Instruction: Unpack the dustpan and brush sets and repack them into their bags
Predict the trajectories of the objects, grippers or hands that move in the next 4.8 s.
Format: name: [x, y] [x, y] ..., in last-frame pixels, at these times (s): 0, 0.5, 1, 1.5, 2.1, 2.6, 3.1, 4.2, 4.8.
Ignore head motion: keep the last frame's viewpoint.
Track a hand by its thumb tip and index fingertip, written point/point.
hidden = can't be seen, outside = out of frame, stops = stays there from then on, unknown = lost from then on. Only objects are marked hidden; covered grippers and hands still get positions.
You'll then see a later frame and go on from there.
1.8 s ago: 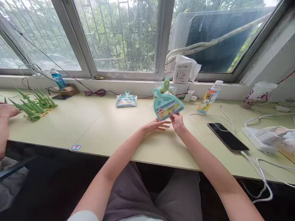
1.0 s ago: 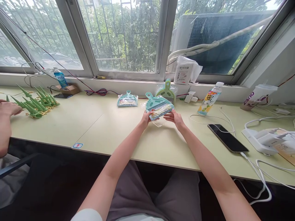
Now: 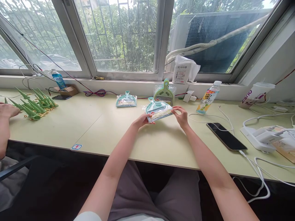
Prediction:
bagged teal dustpan and brush set: [158, 110] [160, 110] [161, 108] [163, 108] [158, 108] [156, 111] [126, 102] [125, 99] [126, 98]
left hand: [153, 116]/[155, 114] [158, 122]/[158, 115] [157, 121]/[157, 114] unknown
right hand: [172, 110]/[171, 111] [174, 109]/[173, 110] [172, 109]/[174, 105] [173, 111]/[173, 109] [165, 114]/[167, 110] [161, 117]/[163, 114] [133, 109]/[136, 107] [122, 109]/[122, 110] [125, 108]/[122, 104]

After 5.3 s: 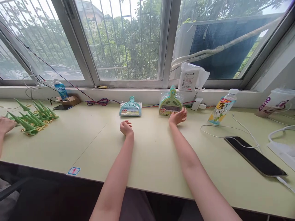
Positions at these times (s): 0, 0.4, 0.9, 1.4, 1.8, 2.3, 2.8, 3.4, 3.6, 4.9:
green dustpan: [171, 103] [168, 108] [154, 117] [148, 119] [150, 121] [149, 120] [152, 121] [159, 118] [167, 119] [169, 126]
green hand brush with gray bristles: [171, 106] [168, 110] [154, 119] [148, 120] [151, 122] [150, 121] [153, 121] [159, 118] [166, 119] [169, 125]
yellow-green label card: [167, 112] [167, 116] [154, 126] [149, 127] [150, 129] [150, 128] [153, 128] [165, 126] [175, 128] [181, 133]
clear plastic bag: [171, 103] [168, 107] [154, 117] [148, 119] [150, 121] [150, 120] [152, 121] [159, 117] [166, 119] [167, 122]
left hand: [125, 123]/[128, 122] [126, 124]/[130, 122] [144, 119]/[142, 118] [140, 119]/[140, 122] [141, 120]/[141, 123] [140, 120]/[141, 124] [147, 120]/[144, 122] [157, 126]/[155, 122] [161, 131]/[162, 125] [152, 121]/[154, 122]
right hand: [174, 113]/[179, 109] [175, 117]/[179, 116] [163, 123]/[163, 121] [167, 118]/[169, 115] [168, 114]/[170, 110] [171, 114]/[171, 110] [166, 123]/[162, 122] [171, 126]/[168, 125] [174, 127]/[175, 123] [179, 125]/[180, 122]

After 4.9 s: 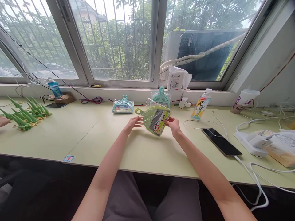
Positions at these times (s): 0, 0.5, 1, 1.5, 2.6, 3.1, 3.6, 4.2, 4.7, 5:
green dustpan: [154, 120] [152, 124] [160, 117] [153, 121] [154, 128] [156, 132] [147, 125] [145, 127] [146, 127] [149, 127]
green hand brush with gray bristles: [156, 120] [154, 124] [161, 118] [153, 122] [154, 128] [156, 130] [165, 131] [174, 133] stops
yellow-green label card: [161, 123] [160, 125] [167, 121] [163, 122] [193, 128] stops
clear plastic bag: [153, 117] [148, 121] [118, 115] [118, 121] stops
left hand: [140, 115]/[143, 118] [140, 115]/[140, 116] [111, 118]/[105, 115] [147, 118]/[148, 119] [150, 118]/[153, 122] [153, 120]/[157, 122] [140, 118]/[140, 118] [133, 118]/[135, 119] [136, 119]/[134, 121] [138, 122]/[138, 125]
right hand: [162, 119]/[164, 117] [160, 122]/[160, 119] [168, 119]/[170, 117] [164, 119]/[163, 120] [159, 120]/[159, 123] [161, 121]/[161, 126] unknown

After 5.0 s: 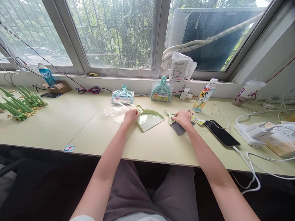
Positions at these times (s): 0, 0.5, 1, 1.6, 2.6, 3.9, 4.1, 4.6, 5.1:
green dustpan: [149, 118] [166, 127] [165, 127] [166, 126] [155, 112] [151, 107] [151, 107] [151, 108] [154, 109]
green hand brush with gray bristles: [176, 123] [169, 125] [167, 126] [169, 125] [156, 113] [152, 108] [152, 108] [151, 109] [155, 109]
yellow-green label card: [197, 120] [197, 120] [197, 120] [197, 120] [197, 120] [155, 112] [155, 112] [153, 113] [158, 114]
left hand: [138, 113]/[138, 116] [155, 122]/[157, 122] [149, 119]/[154, 118] [150, 121]/[155, 121] [149, 112]/[150, 107] [149, 109]/[148, 105] [150, 113]/[147, 104] [149, 113]/[145, 103] [152, 114]/[149, 103]
right hand: [173, 118]/[174, 118] [163, 119]/[164, 119] [159, 121]/[159, 120] [159, 121]/[160, 121] [181, 113]/[184, 107] [155, 118]/[150, 118] [153, 119]/[149, 119] [163, 110]/[169, 106] [159, 112]/[160, 112]

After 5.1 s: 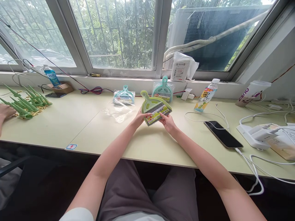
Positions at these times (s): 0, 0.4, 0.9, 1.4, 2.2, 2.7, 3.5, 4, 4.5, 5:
green dustpan: [155, 109] [158, 107] [157, 110] [157, 112] [152, 119] [153, 118] [158, 107] [158, 106] [156, 107] [158, 105]
green hand brush with gray bristles: [155, 109] [159, 107] [157, 110] [157, 112] [152, 119] [153, 118] [158, 108] stops
yellow-green label card: [158, 114] [161, 112] [159, 114] [159, 115] [156, 121] [158, 120] [160, 112] stops
clear plastic bag: [120, 112] [118, 111] [123, 109] [131, 105] [132, 105] [133, 104] [150, 97] [149, 93] [152, 96] [155, 98]
left hand: [152, 114]/[150, 103] [138, 105]/[136, 101] [135, 111]/[133, 112] [134, 112]/[134, 109] [127, 113]/[130, 109] [130, 108]/[129, 108] [143, 109]/[144, 107] [138, 100]/[136, 98] [143, 104]/[145, 101] [148, 106]/[153, 107]
right hand: [159, 113]/[160, 112] [163, 111]/[165, 110] [162, 113]/[164, 112] [162, 114]/[163, 112] [159, 119]/[158, 117] [159, 118]/[159, 116] [163, 112]/[164, 111] stops

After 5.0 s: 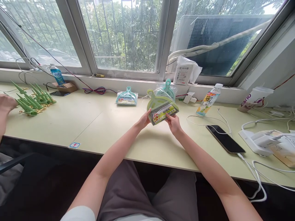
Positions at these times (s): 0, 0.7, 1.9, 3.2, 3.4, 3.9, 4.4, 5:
green dustpan: [161, 107] [163, 107] [163, 105] [165, 103] [162, 106] [163, 105] [152, 111] [162, 107]
green hand brush with gray bristles: [162, 109] [163, 108] [163, 107] [166, 105] [162, 108] [164, 107] [153, 112] [162, 109]
yellow-green label card: [164, 114] [164, 114] [164, 113] [166, 110] [163, 113] [164, 111] [156, 117] [163, 114]
clear plastic bag: [159, 100] [161, 102] [161, 102] [165, 102] [162, 105] [163, 104] [153, 109] [162, 106]
left hand: [152, 108]/[157, 109] [158, 114]/[156, 108] [158, 114]/[156, 106] [161, 118]/[164, 115] [156, 111]/[157, 105] [145, 104]/[158, 103] unknown
right hand: [166, 113]/[166, 112] [167, 113]/[169, 112] [174, 109]/[172, 109] [171, 112]/[172, 110] [168, 113]/[169, 111] [168, 112]/[169, 110] [160, 117]/[160, 114] [167, 114]/[169, 113]

